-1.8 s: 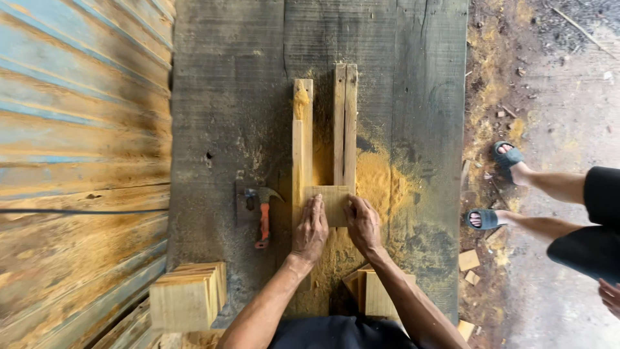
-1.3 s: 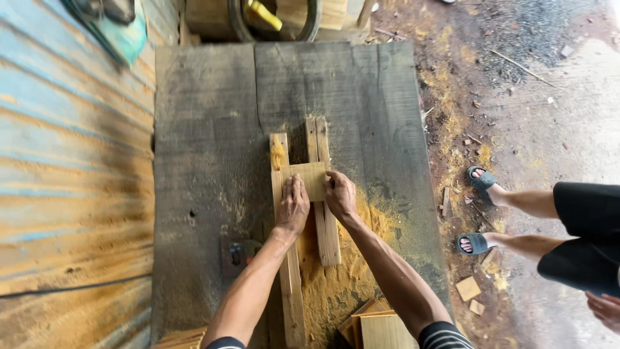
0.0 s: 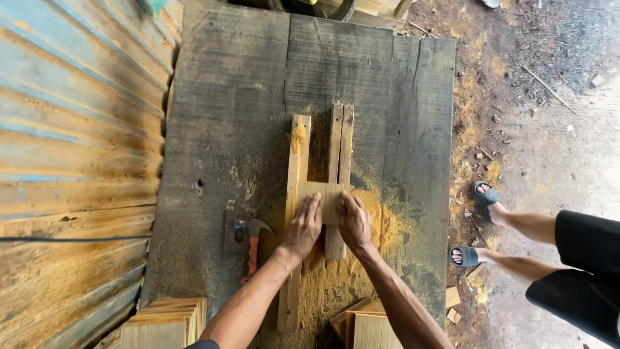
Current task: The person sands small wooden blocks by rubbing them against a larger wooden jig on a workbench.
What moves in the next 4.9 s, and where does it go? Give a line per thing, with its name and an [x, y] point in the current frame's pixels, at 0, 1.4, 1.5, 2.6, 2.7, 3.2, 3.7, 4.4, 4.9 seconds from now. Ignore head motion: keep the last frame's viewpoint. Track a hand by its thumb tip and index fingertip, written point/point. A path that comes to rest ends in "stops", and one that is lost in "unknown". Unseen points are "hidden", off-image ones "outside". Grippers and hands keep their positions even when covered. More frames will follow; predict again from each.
small square wooden block: [322, 202] [367, 345] [367, 345] [367, 345] [367, 345] [367, 345] [367, 345] hidden hidden
small square wooden block: [153, 336] [322, 244] [322, 244] [328, 178] [325, 202] [319, 246] [329, 178] [370, 340] [370, 340]
small square wooden block: hidden [156, 340] [156, 340] [156, 340] [156, 340] [156, 340] [156, 340] [158, 343] [200, 317]
left hand: [313, 217]/[320, 203] [334, 288]/[304, 244] [340, 291]/[306, 247] [318, 200]/[313, 193] [328, 220]/[322, 219] [314, 272]/[320, 254] [316, 197]/[324, 180] outside/[130, 344] [235, 339]/[185, 310]
right hand: [340, 205]/[340, 197] [336, 265]/[345, 244] [339, 260]/[347, 242] [326, 225]/[333, 202] [338, 240]/[336, 224] [336, 255]/[338, 248] [342, 177]/[342, 177] [396, 339]/[404, 310] [336, 298]/[334, 279]

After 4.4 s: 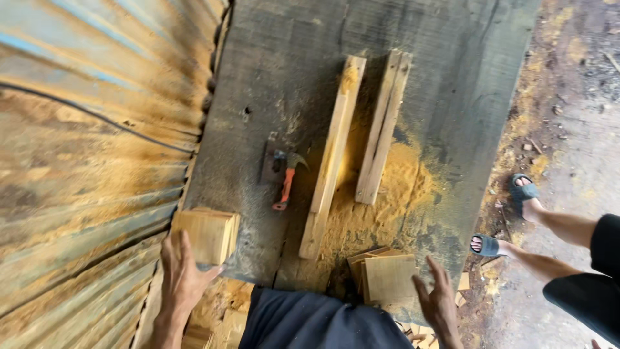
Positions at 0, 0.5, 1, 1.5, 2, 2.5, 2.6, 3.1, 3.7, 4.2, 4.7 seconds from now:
small square wooden block: [200, 238] [241, 217] [355, 186] [364, 142] [376, 122] [351, 187] [352, 185] [374, 122] [393, 272] stops
small square wooden block: hidden [197, 238] [197, 238] [197, 238] [197, 238] [197, 238] [197, 238] [197, 238] [200, 236] [215, 219] [350, 181]
left hand: [223, 269]/[180, 228] [271, 238]/[233, 203] [347, 201]/[355, 179] [351, 154]/[364, 136] [370, 131]/[371, 131] [344, 200]/[352, 187] [344, 197]/[353, 184] [356, 135]/[369, 118] [226, 255]/[174, 219] [245, 244]/[195, 211] [350, 199]/[343, 176]
right hand: [414, 278]/[427, 256] [368, 225]/[368, 209] [376, 194]/[385, 178] [384, 143]/[385, 137] [381, 152]/[386, 133] [372, 194]/[377, 184] [368, 193]/[374, 182] [390, 122]/[388, 118] [420, 277]/[428, 255] [383, 221]/[383, 204] [370, 188]/[379, 173]

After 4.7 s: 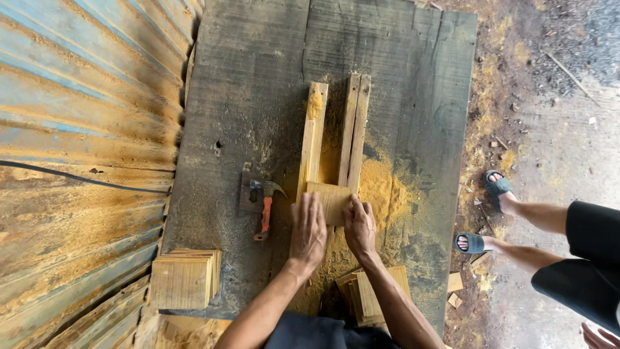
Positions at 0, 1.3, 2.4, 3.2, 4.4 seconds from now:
small square wooden block: [328, 204] [330, 194] [334, 211] [342, 142] [379, 294]
small square wooden block: [179, 284] [179, 284] [179, 284] [179, 284] [209, 256]
left hand: [329, 224]/[319, 202] [326, 205]/[331, 195] [339, 236]/[343, 209] [333, 152]/[341, 138] [240, 272]/[193, 242]
right hand: [347, 210]/[354, 195] [351, 196]/[350, 189] [353, 215]/[354, 208] [360, 140]/[357, 140] [349, 242]/[347, 230]

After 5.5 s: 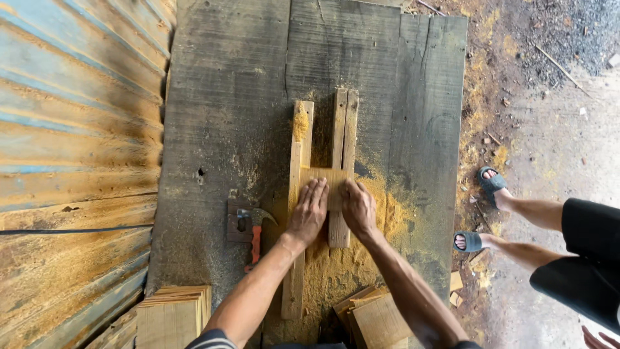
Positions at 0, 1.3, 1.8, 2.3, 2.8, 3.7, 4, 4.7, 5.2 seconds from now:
small square wooden block: [325, 188] [322, 213] [324, 158] [382, 326] stops
small square wooden block: [165, 329] [165, 329] [165, 329] [165, 329] [199, 302] [323, 204] [324, 165] [325, 235] [323, 208]
left hand: [317, 206]/[326, 189] [316, 226]/[322, 212] [324, 174]/[329, 163] [200, 346]/[133, 319] [235, 318]/[185, 291] [316, 222]/[324, 206] [319, 181]/[326, 165] [335, 267]/[332, 237] [314, 226]/[321, 212]
right hand: [345, 187]/[342, 192] [341, 219]/[342, 210] [344, 163]/[347, 153] [413, 326]/[414, 299] [351, 278]/[347, 264] [341, 208]/[342, 206] [340, 169]/[343, 165] [346, 243]/[352, 223] [342, 215]/[341, 210]

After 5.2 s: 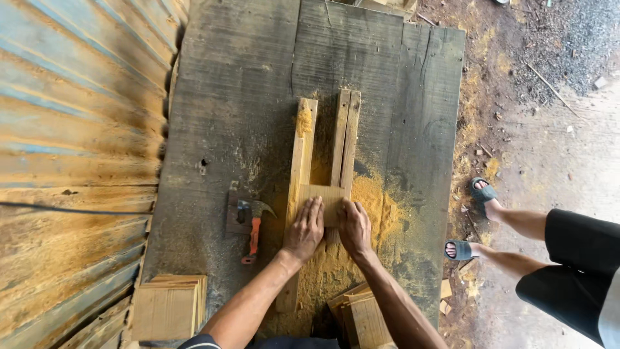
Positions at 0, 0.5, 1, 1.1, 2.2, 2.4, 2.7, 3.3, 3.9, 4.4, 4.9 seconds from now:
small square wooden block: [323, 205] [329, 158] [374, 319] [374, 319] [374, 319] [374, 319] [374, 319] [374, 319] [374, 319] [374, 319] hidden
small square wooden block: [164, 313] [164, 313] [164, 313] [167, 312] [319, 219] [322, 192] [327, 146] [324, 229] [327, 187] [339, 196] [379, 325]
left hand: [314, 221]/[321, 207] [331, 174]/[336, 164] [202, 330]/[141, 294] [199, 338]/[144, 308] [315, 230]/[320, 219] [313, 206]/[322, 192] [320, 161]/[328, 146] [332, 259]/[332, 231] [317, 199]/[324, 186] [335, 228]/[346, 218] [197, 336]/[136, 314]
right hand: [342, 210]/[341, 206] [354, 156]/[359, 144] [392, 315]/[395, 288] [381, 316]/[387, 287] [340, 222]/[343, 209] [341, 193]/[342, 183] [356, 149]/[356, 138] [345, 236]/[352, 219] [347, 187]/[343, 189] [364, 189]/[367, 165] [400, 308]/[406, 286]

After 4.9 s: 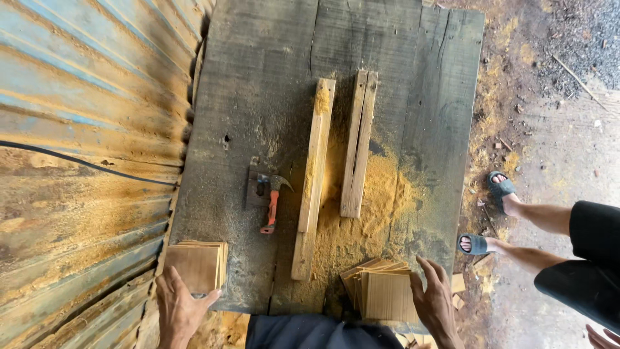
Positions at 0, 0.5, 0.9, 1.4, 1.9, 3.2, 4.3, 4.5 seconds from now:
small brown square wooden block: [190, 269] [342, 199] [337, 190] [347, 125] [353, 186] [356, 145] [397, 297] [397, 297]
small brown square wooden block: hidden [193, 263] [193, 263] [193, 263] [193, 263] [193, 263] [229, 241] [334, 205]
left hand: [220, 292]/[168, 267] [360, 232]/[327, 193] [327, 204]/[334, 189] [339, 138]/[344, 124] [360, 203]/[347, 186] [361, 167]/[368, 156] [265, 254]/[214, 227] [356, 239]/[313, 191]
right hand: [412, 275]/[419, 256] [361, 211]/[372, 192] [356, 197]/[358, 183] [366, 132]/[366, 122] [367, 199]/[374, 187] [376, 135]/[384, 126] [385, 241]/[384, 228] [351, 218]/[352, 198]

